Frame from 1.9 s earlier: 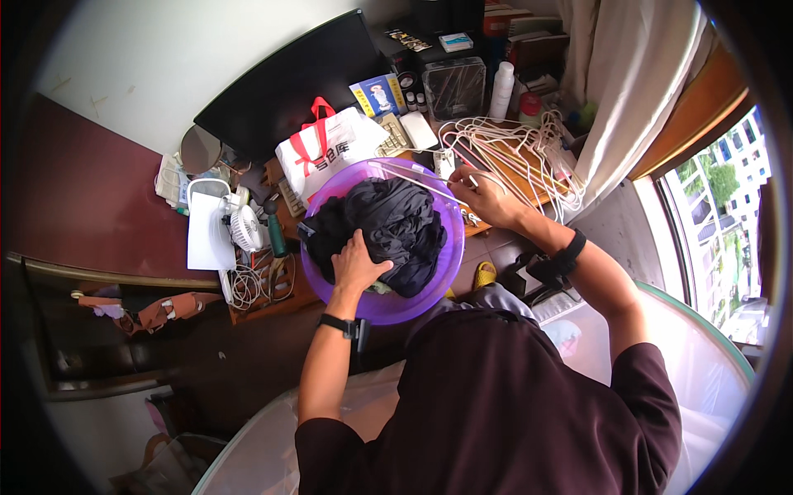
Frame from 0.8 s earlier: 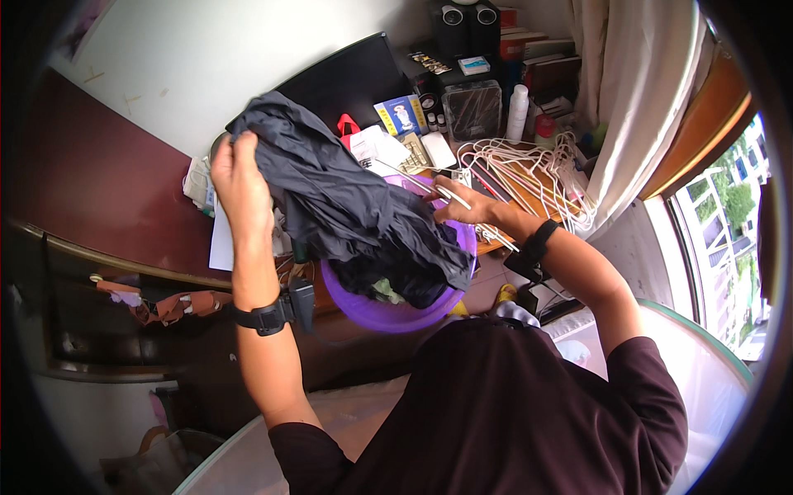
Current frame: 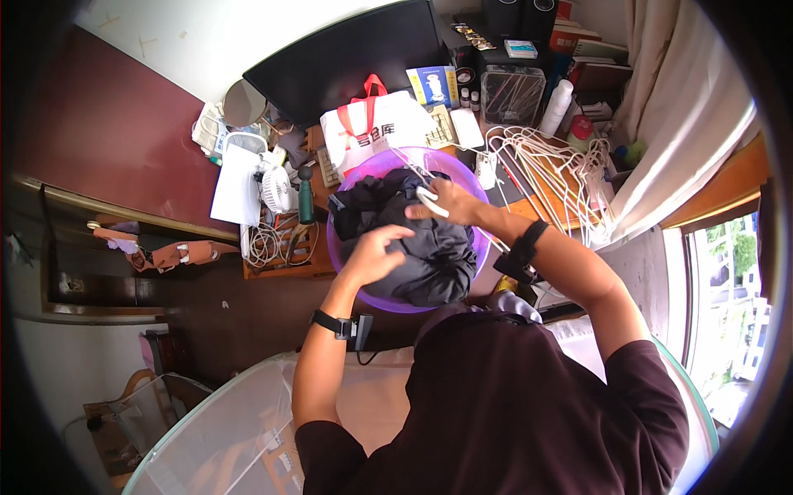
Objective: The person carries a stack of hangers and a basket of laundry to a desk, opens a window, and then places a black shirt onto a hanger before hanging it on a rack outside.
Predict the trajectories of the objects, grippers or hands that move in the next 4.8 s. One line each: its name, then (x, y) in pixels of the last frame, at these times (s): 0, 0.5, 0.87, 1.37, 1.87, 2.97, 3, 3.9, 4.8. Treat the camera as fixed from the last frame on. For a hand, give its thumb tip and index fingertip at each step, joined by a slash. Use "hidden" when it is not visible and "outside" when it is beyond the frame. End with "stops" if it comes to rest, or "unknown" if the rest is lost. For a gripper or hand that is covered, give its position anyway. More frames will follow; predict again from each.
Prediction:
black shirt: (424, 247) (418, 246) (401, 212) (379, 208) (410, 208) (408, 217) (415, 215) (427, 220) (378, 230)
white clothes hanger: (440, 202) (472, 189) (463, 173) (424, 161) (417, 103) (452, 168) (455, 165) (372, 138) (392, 148)
left hand: (401, 259)/(412, 236) (379, 239)/(375, 227) (330, 195)/(334, 186) (324, 199)/(309, 190) (339, 206)/(339, 187) (307, 175)/(323, 187) (306, 169)/(323, 184) (408, 229)/(406, 231) (318, 196)/(311, 180)
right hand: (409, 215)/(435, 201) (445, 175)/(457, 178) (424, 171)/(431, 157) (400, 182)/(419, 153) (420, 124)/(421, 115) (413, 168)/(418, 146) (419, 159)/(425, 139) (389, 155)/(373, 143) (403, 173)/(397, 166)

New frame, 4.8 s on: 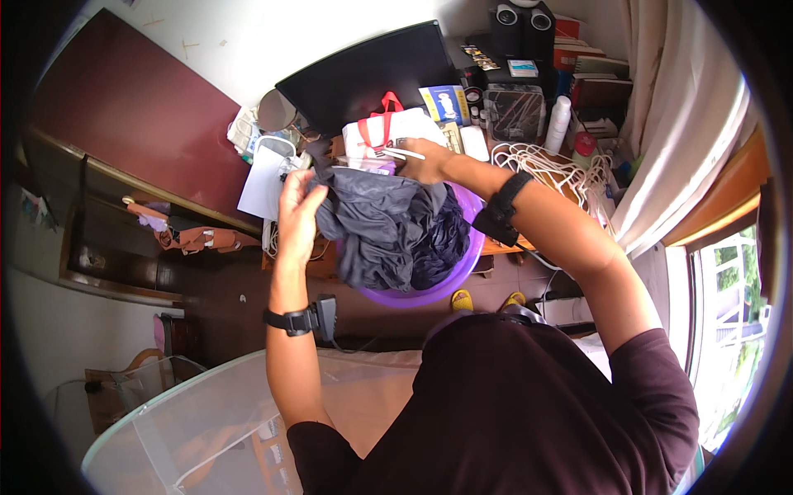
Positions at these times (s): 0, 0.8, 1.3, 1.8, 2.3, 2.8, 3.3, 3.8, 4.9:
black shirt: (374, 223) (389, 211) (379, 194) (377, 207) (380, 214) (378, 214) (386, 215) (379, 207) (375, 195)
white clothes hanger: (394, 153) (432, 143) (503, 153) (493, 126) (393, 179) (389, 186) (374, 164) (361, 156) (350, 147)
left hand: (323, 186)/(318, 173) (345, 169)/(350, 148) (296, 142)/(283, 147) (319, 121)/(301, 126) (374, 120)/(349, 128) (370, 166)/(372, 156) (349, 150)/(344, 150) (334, 139)/(329, 138) (325, 135)/(317, 136)
right hand: (401, 176)/(399, 170) (423, 164)/(426, 147) (500, 167)/(495, 159) (499, 104)/(495, 121) (394, 157)/(399, 161) (379, 152)/(381, 139) (458, 195)/(447, 187) (426, 197)/(425, 192) (403, 153)/(408, 120)

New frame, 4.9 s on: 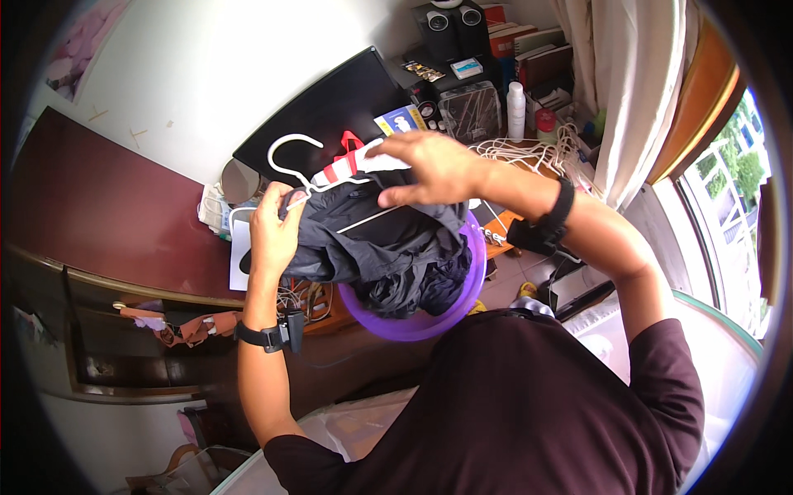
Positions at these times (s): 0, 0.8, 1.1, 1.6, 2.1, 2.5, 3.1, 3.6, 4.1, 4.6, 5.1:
black shirt: (372, 241) (374, 265) (381, 258) (374, 256) (368, 258) (367, 259) (364, 256) (364, 263) (373, 262) (381, 258) (358, 239)
white clothes hanger: (332, 200) (346, 245) (361, 232) (359, 228) (359, 231) (366, 235) (363, 243) (364, 238) (371, 247) (384, 226) (317, 205)
left hand: (302, 195)/(295, 198) (359, 229)/(371, 215) (366, 218)/(379, 185) (353, 193)/(371, 182) (345, 204)/(357, 191) (343, 224)/(360, 199) (330, 218)/(346, 198) (345, 217)/(349, 206) (360, 224)/(366, 211) (362, 236)/(348, 225) (309, 190)/(300, 192)
right hand: (388, 191)/(382, 156) (390, 210)/(380, 191) (399, 203)/(380, 178) (393, 204)/(361, 165) (341, 195)/(339, 187) (350, 200)/(350, 192) (366, 202)/(364, 203) (366, 194)/(362, 193) (352, 214)/(340, 213) (367, 193)/(368, 188) (339, 191)/(331, 161)

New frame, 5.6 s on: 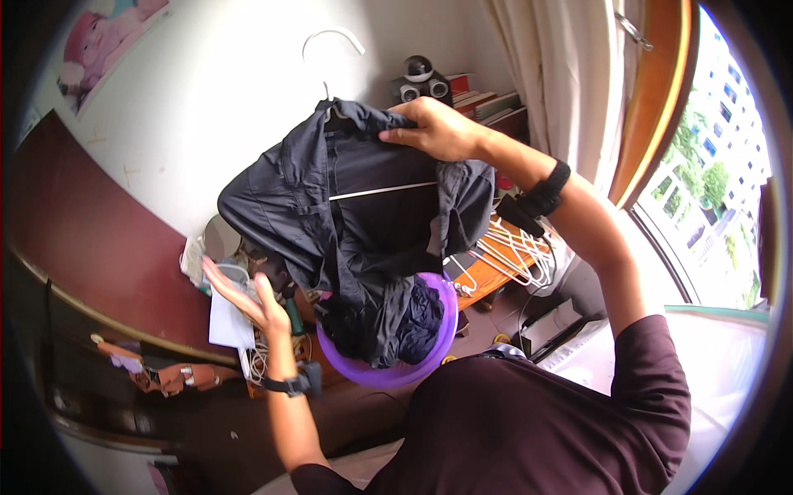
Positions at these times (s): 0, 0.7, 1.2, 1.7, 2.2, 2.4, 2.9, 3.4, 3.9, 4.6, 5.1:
black shirt: (359, 217) (413, 79) (588, 126) (607, 200) (607, 204) (600, 196) (622, 216) (625, 222) (627, 213) (701, 189) (745, 199)
white clothes hanger: (341, 155) (454, 18) hidden hidden hidden hidden (698, 221) (697, 217) (670, 174) (746, 166) hidden
left hand: (268, 270)/(207, 263) (423, 263)/(418, 253) (415, 182)/(421, 161) (524, 193)/(531, 180) (535, 201)/(540, 192) (529, 202)/(534, 194) (549, 212)/(548, 207) (567, 227)/(573, 221) (580, 242)/(582, 241) (675, 252)/(672, 253) (710, 213)/(707, 212)
right hand: (384, 139)/(380, 127) outside unknown

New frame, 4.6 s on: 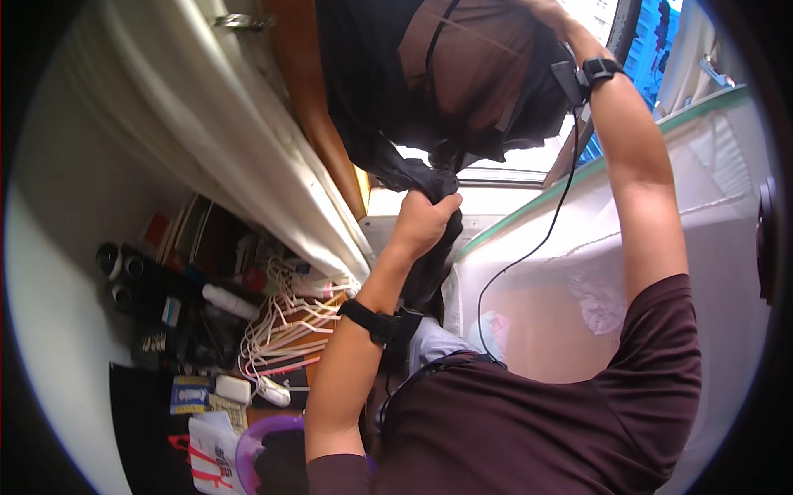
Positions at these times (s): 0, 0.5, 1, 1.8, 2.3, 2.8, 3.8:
black shirt: (434, 105) (488, 58) (465, 88) (447, 97) (433, 93) (457, 62) (456, 139)
white clothes hanger: (471, 30) (520, 17) (478, 72) (466, 87) (466, 67) (469, 96) (471, 135)
left hand: (458, 197)/(455, 198) (460, 108)/(455, 111) (451, 79)/(460, 88) (428, 83)/(444, 89) (442, 72)/(448, 84) (440, 99)/(431, 82) (449, 181)/(443, 174)
right hand: outside (550, 3)/outside (493, 74)/(491, 71) (467, 81)/(473, 91) (471, 62)/(483, 63) (500, 29)/(507, 33) (470, 127)/(476, 134)

